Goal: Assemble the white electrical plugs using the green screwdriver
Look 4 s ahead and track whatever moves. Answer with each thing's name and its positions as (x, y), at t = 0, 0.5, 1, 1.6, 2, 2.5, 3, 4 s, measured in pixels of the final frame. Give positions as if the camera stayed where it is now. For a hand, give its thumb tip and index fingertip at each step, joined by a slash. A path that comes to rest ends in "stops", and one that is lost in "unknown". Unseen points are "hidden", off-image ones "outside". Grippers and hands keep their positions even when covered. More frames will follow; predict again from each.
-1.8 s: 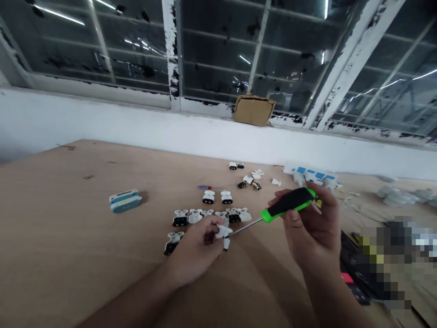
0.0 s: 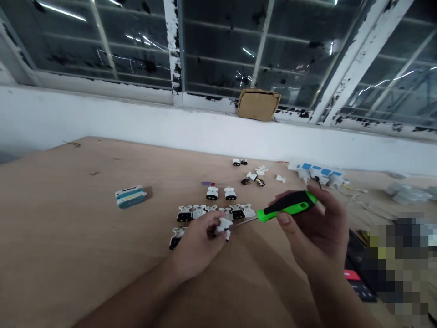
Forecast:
green and black screwdriver: (272, 211) (271, 214) (271, 215) (268, 228) (267, 226) (268, 216) (270, 214) (259, 220)
white electrical plug: (224, 228) (221, 223) (225, 232) (230, 250) (234, 254) stops
left hand: (229, 231)/(231, 218) (226, 228)/(226, 212) (232, 243)/(235, 223) (235, 268)/(236, 247) (236, 270)/(235, 252) (237, 271)/(232, 259) (238, 267)/(232, 264) (238, 265)/(229, 263)
right hand: (279, 215)/(311, 189) (296, 221)/(322, 204) (300, 217)/(306, 194) (283, 233)/(297, 209) (289, 229)/(296, 206) (284, 207)/(292, 187) (288, 205)/(294, 186) (268, 217)/(275, 190)

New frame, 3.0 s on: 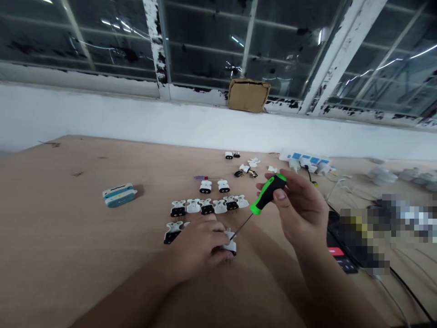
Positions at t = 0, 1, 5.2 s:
green and black screwdriver: (260, 202) (249, 209) (239, 194)
white electrical plug: (229, 243) (229, 242) (219, 227)
left hand: (233, 256)/(227, 254) (233, 254)/(224, 253) (218, 235)/(216, 230)
right hand: (276, 193)/(281, 174) (257, 206)/(263, 178) (252, 179)/(246, 188)

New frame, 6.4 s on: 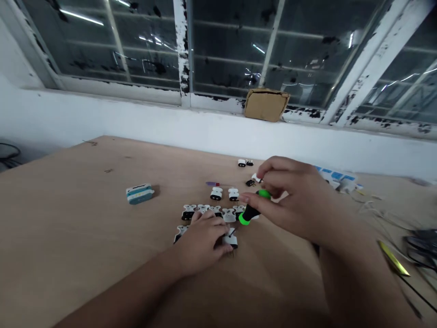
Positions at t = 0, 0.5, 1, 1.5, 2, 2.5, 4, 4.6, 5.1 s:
green and black screwdriver: (248, 214) (241, 208) (236, 209) (241, 208) (234, 207) (273, 204) (262, 200) stops
white electrical plug: (231, 239) (230, 239) (231, 240) (230, 238) (230, 240) (233, 236) (203, 189) stops
white plug base with black insert: hidden hidden hidden hidden hidden (241, 214) (248, 228) (245, 259) (242, 259)
left hand: (230, 249)/(232, 239) (231, 249)/(231, 238) (232, 248)/(230, 239) (232, 248)/(230, 239) (232, 251)/(228, 243) (231, 244)/(233, 235) (244, 239)/(242, 239) (240, 272)/(242, 270) (239, 273)/(243, 270)
right hand: (244, 194)/(271, 207) (239, 189)/(249, 195) (247, 197)/(241, 198) (251, 194)/(248, 200) (244, 197)/(230, 185) (264, 185)/(263, 177) unknown

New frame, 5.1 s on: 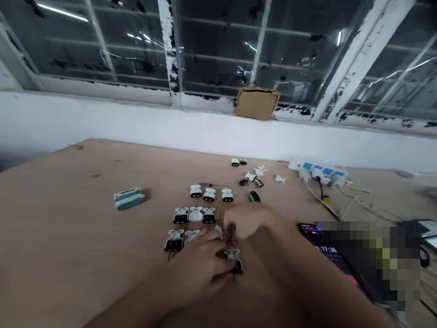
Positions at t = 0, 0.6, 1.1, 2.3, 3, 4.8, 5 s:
white plug cover: hidden hidden hidden (246, 218) (245, 230) stops
left hand: (232, 276)/(237, 272) (233, 275)/(237, 270) (232, 274)/(237, 270) (231, 271)/(232, 268) (229, 264)/(234, 263) (227, 262)/(235, 263) (225, 257)/(234, 261)
right hand: (239, 246)/(229, 248) (237, 245)/(230, 248) (237, 246)/(231, 248) (242, 223)/(243, 221) (244, 236)/(241, 231) (241, 227)/(242, 235) (236, 234)/(241, 236)

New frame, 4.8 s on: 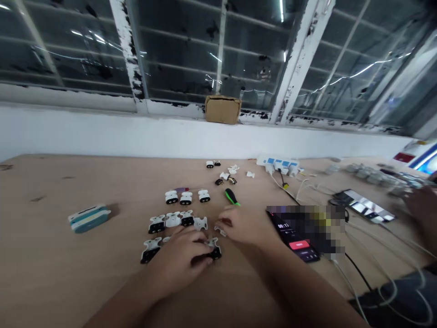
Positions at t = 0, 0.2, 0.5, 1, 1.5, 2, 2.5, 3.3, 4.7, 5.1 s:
white plug cover: (221, 229) (220, 226) (220, 224) (219, 221) (213, 238) (212, 247) stops
left hand: (207, 258)/(215, 256) (205, 254)/(214, 255) (207, 254)/(214, 255) (206, 254)/(209, 243) (205, 253)/(208, 234) (204, 253)/(210, 233) (205, 253)/(211, 234) (206, 257)/(211, 241) (208, 254)/(214, 257) (208, 252)/(212, 255)
right hand: (218, 223)/(220, 230) (213, 230)/(219, 231) (218, 232)/(215, 229) (217, 226)/(210, 221) (209, 240)/(209, 229) (205, 245)/(207, 241) (205, 243)/(206, 242) (210, 239)/(210, 239) (230, 222)/(228, 224) (231, 221)/(228, 226)

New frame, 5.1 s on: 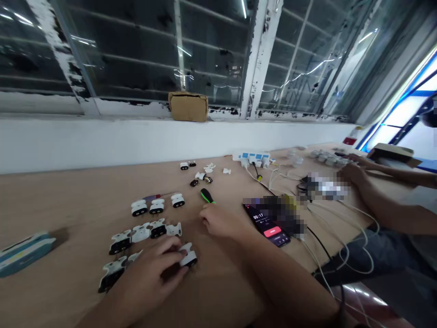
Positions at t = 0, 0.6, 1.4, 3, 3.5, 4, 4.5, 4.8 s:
green and black screwdriver: (208, 199) (208, 199) (208, 199) (207, 195) (197, 204) (196, 205) (187, 211) (189, 213)
left hand: (183, 262)/(188, 263) (185, 266)/(188, 270) (185, 262)/(191, 266) (187, 259)/(192, 257) (187, 262)/(192, 263) (187, 259)/(192, 259) (188, 258)/(193, 256) (187, 259)/(193, 255)
right hand: (209, 223)/(206, 228) (190, 247)/(188, 250) (190, 259)/(188, 250) (205, 194)/(201, 191) (192, 211)/(192, 204) (189, 212)/(189, 210) (185, 221)/(182, 194) (188, 223)/(190, 182)

